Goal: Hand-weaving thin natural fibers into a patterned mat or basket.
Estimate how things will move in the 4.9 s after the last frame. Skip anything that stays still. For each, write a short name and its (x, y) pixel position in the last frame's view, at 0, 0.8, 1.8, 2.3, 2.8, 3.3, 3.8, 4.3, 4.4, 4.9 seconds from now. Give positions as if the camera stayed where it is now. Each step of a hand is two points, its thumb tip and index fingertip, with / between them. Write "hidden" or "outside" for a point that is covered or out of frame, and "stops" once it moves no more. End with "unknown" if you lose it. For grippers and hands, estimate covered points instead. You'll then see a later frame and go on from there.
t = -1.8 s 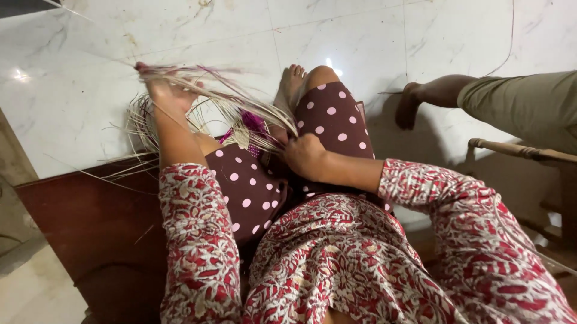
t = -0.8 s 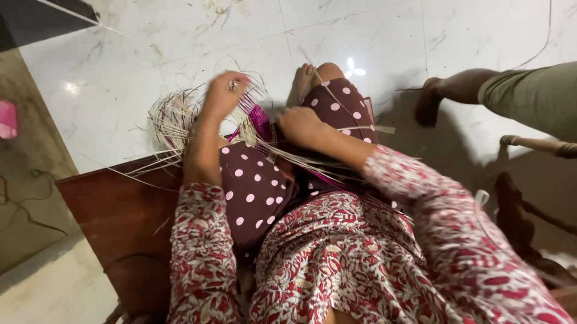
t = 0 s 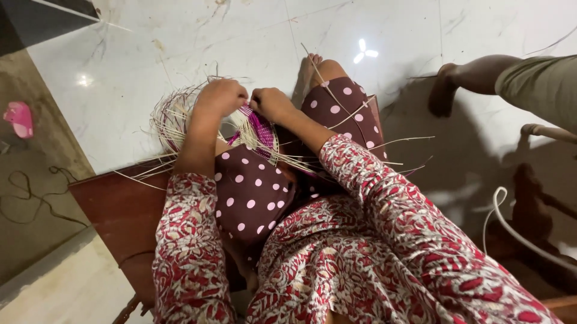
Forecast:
left hand: (246, 102)/(246, 102) (243, 105)/(244, 95) (252, 96)/(252, 103) (253, 112)/(251, 109) (254, 106)/(248, 98) (258, 104)/(256, 104) (244, 102)/(246, 95) (257, 99)/(254, 101) (252, 103)/(256, 100) (249, 105)/(244, 97)
right hand: (251, 103)/(254, 102) (250, 94)/(248, 99) (260, 91)/(261, 96) (256, 89)/(259, 95) (255, 90)/(258, 96) (228, 46)/(227, 50) (249, 95)/(255, 108) (231, 34)/(233, 40) (221, 59)/(228, 69) (250, 83)/(255, 92)

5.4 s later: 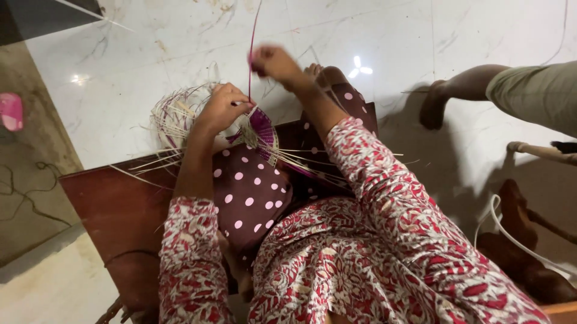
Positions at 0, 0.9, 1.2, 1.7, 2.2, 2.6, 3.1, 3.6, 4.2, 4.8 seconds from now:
purple and cream woven basket with loose fibers: (254, 131) (251, 138) (250, 136) (250, 137) (252, 139) (253, 145) (251, 147) (252, 138) stops
left hand: (252, 109)/(250, 106) (231, 128)/(232, 127) (237, 131)/(224, 125) (230, 137)/(225, 134) (236, 141)/(225, 135) (223, 133)/(215, 122) (174, 183)/(177, 185) (249, 80)/(248, 108) (233, 125)/(219, 119) (226, 135)/(218, 128)
right hand: (250, 59)/(250, 62) (264, 122)/(271, 125) (298, 130)/(307, 123) (273, 109)/(272, 107) (251, 97)/(255, 102) (258, 111)/(256, 107) (261, 114)/(261, 111) stops

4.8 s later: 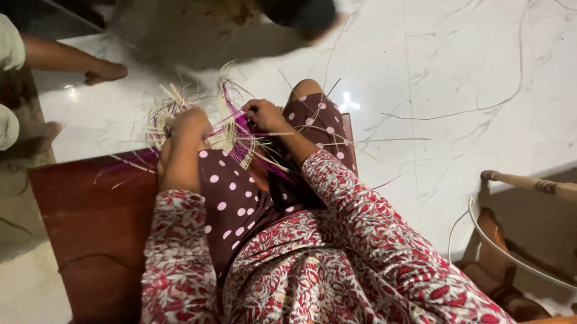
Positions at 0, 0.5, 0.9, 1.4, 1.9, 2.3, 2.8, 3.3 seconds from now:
left hand: (206, 131)/(200, 125) (184, 127)/(171, 133) (259, 89)/(241, 108) (209, 124)/(207, 126) (205, 125)/(203, 126) (156, 152)/(150, 159) (162, 190)/(163, 192) (159, 163)/(153, 174)

